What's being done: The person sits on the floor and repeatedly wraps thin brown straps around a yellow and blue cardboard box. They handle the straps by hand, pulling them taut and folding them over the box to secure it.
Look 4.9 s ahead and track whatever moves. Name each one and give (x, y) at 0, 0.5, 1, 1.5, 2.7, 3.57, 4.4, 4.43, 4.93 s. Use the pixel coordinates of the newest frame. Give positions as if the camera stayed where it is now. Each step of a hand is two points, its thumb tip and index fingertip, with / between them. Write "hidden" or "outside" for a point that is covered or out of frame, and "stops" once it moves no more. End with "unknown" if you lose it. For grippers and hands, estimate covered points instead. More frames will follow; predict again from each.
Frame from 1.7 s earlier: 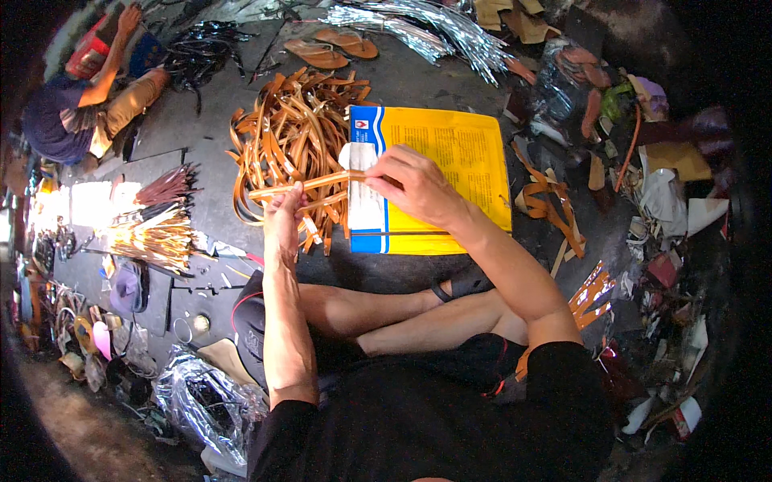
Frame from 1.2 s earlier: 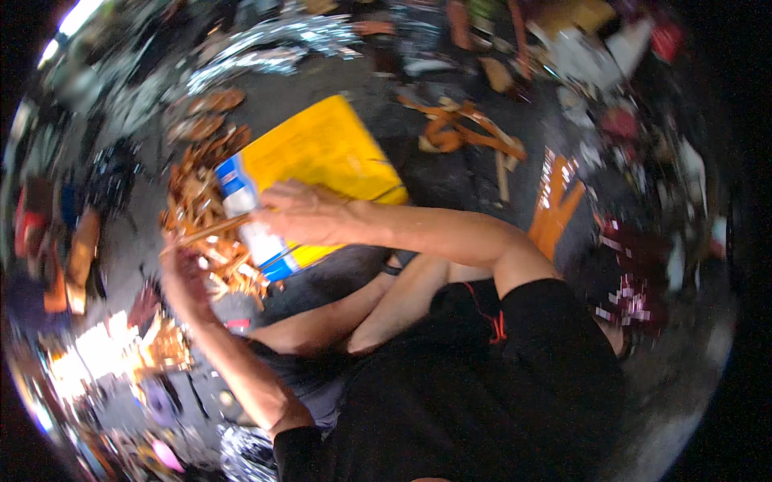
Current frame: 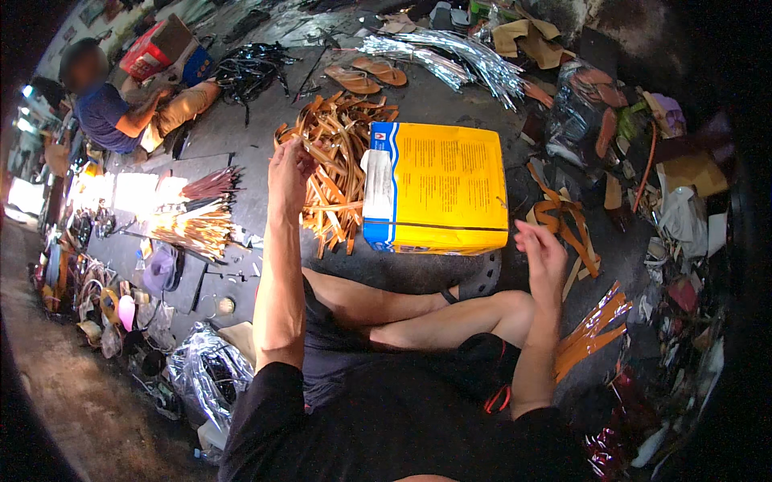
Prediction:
glossy brown strap: (293, 147) (342, 166) (337, 174) (331, 177) (268, 132) hidden hidden hidden hidden
glossy brown strap: hidden hidden hidden hidden hidden (551, 217) (451, 200) (450, 198) (463, 194)
left hand: (298, 140)/(305, 139) (346, 168)/(348, 168) (368, 182)/(361, 188) (361, 178)/(362, 185) (266, 107)/(267, 92) (492, 244)/(493, 204) (359, 185)/(360, 189) (360, 182)/(361, 186) (364, 176)/(362, 177)
right hand: (528, 233)/(519, 225) (377, 183)/(374, 178) (399, 204)/(388, 191) (391, 215)/(385, 193) (462, 276)/(466, 257) (566, 226)/(561, 223) (545, 212)/(549, 215) (542, 204)/(547, 204) (378, 176)/(376, 167)

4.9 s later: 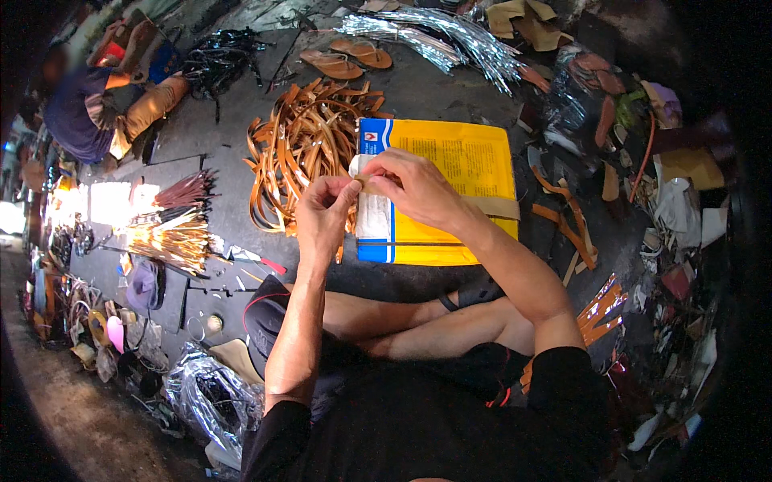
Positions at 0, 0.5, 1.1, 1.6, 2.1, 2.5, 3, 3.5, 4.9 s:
glossy brown strap: (470, 205) (461, 204) (461, 205) (465, 202) (460, 203) (463, 206) (353, 187) (353, 187) (345, 190)
left hand: (356, 184)/(353, 185) (353, 179)/(356, 186) (348, 184)/(354, 186) (330, 188)/(335, 189) (312, 185)/(331, 190) (342, 186)/(344, 192) (302, 188)/(305, 194) (339, 184)/(345, 192) (328, 188)/(333, 197)
right hand: (373, 186)/(370, 174) (372, 198)/(372, 189) (370, 195)/(371, 187) (376, 196)/(375, 187) (368, 194)/(371, 184) (371, 197)/(371, 187) (371, 196)/(371, 187) (373, 197)/(374, 187) (374, 198)/(379, 189)

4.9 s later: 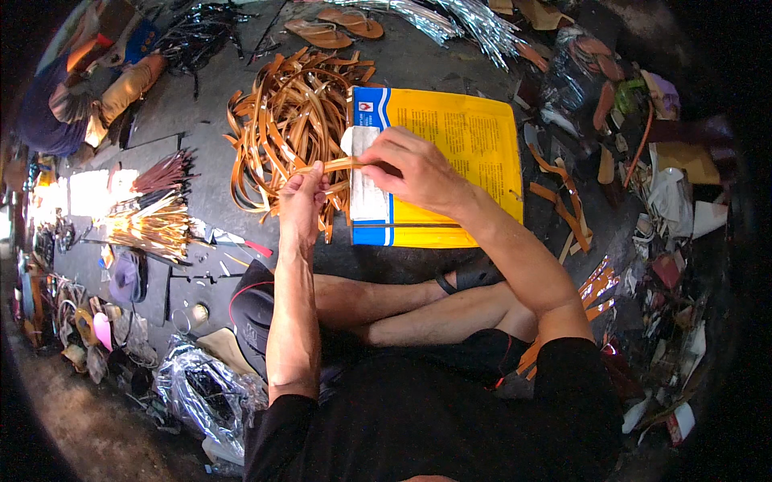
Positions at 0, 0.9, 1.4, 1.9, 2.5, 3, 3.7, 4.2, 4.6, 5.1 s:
glossy brown strap: (338, 164) (269, 175) (301, 183) (309, 176) (315, 174) (317, 174) (202, 98) hidden hidden hidden
glossy brown strap: hidden hidden hidden hidden hidden hidden (590, 213) (590, 213) (585, 207) (565, 287)
left hand: (318, 163)/(323, 172) (252, 176)/(259, 178) (264, 174)/(275, 162) (358, 175)/(348, 168) (365, 180)/(343, 167) (361, 176)/(346, 169) (195, 75)/(205, 49) (258, 232)/(257, 212) (305, 219)/(302, 197) (542, 294)/(566, 254)
right hand: (372, 173)/(377, 164) (378, 158)/(381, 151) (361, 191)/(359, 178) (378, 191)/(378, 181) (398, 208)/(388, 196) (384, 204)/(385, 177) (510, 274)/(511, 252) (573, 232)/(582, 226) (602, 228)/(601, 226) (575, 301)/(580, 283)

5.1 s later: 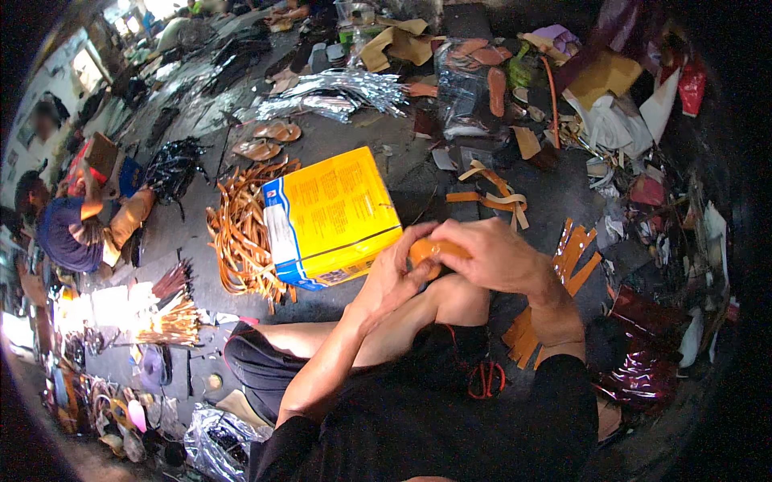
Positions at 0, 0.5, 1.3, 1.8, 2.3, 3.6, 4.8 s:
glossy brown strap: (434, 249) (373, 226) (360, 216) (348, 220) (347, 221) (349, 220) (276, 239)
left hand: (430, 268)/(429, 226) (282, 270)/(290, 275) (273, 235)/(273, 239) (270, 233)/(275, 240) (271, 239)/(277, 241) stops
right hand: (442, 254)/(443, 239) (480, 182)/(482, 182) (284, 231)/(278, 224) (283, 244)/(283, 235) stops

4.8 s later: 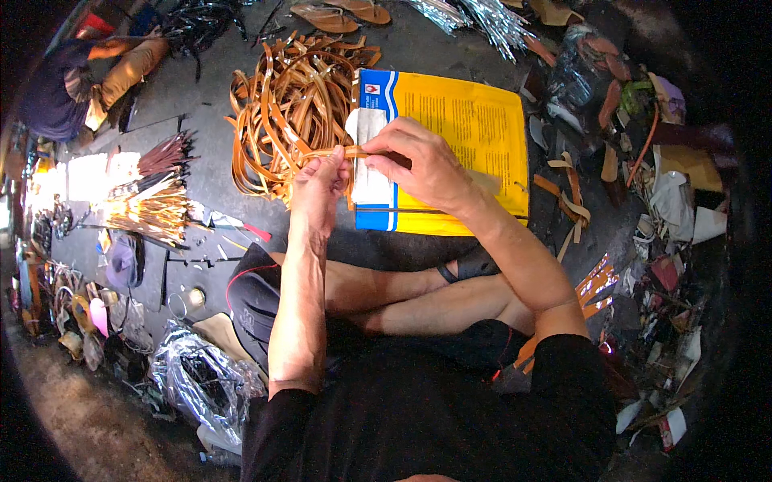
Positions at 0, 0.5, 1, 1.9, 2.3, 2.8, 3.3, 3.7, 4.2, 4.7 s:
glossy brown strap: (352, 152) (347, 150) (347, 153) (312, 154) (272, 138) hidden hidden hidden hidden hidden
glossy brown strap: (555, 189) (555, 189) (555, 189) (555, 189) (555, 189) (551, 191) (575, 189) (544, 246) (475, 181) (495, 171)
left hand: (338, 151)/(342, 158) (300, 147)/(311, 154) (328, 151)/(330, 156) (299, 155)/(300, 161) (224, 108)/(234, 92) (262, 185)/(262, 170) (484, 233)/(478, 206) (515, 238)/(540, 205) (336, 139)/(334, 133) (353, 148)/(344, 149)
right hand: (372, 164)/(376, 154) (372, 161)/(375, 152) (377, 164)/(381, 155) (376, 161)/(375, 152) (407, 205)/(402, 171) (548, 195)/(550, 183) (565, 200)/(573, 200) (535, 255)/(544, 206) (566, 219)/(565, 211) (404, 155)/(399, 142)

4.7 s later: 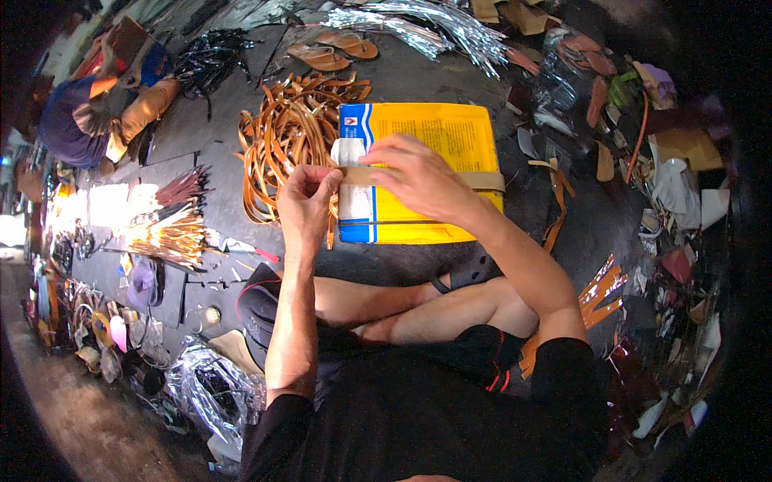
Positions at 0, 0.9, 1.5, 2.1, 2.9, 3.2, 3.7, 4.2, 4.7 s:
glossy brown strap: (464, 181) (440, 184) (446, 188) (441, 183) (345, 176) (340, 175) (340, 177) (337, 177) (325, 182)
left hand: (337, 174)/(332, 175) (334, 174)/(340, 175) (332, 177)/(339, 182) (329, 170)/(337, 179) (304, 186)/(307, 190) (322, 174)/(331, 177) (302, 183)/(307, 186) (324, 176)/(328, 181) (306, 184)/(309, 189)
right hand: (377, 175)/(373, 164) (353, 187)/(357, 175) (360, 185)/(358, 177) (351, 183)/(353, 173) (357, 186)/(356, 174) (355, 185)/(355, 174) (358, 186)/(358, 178) (356, 185)/(358, 177) (364, 185)/(366, 178)

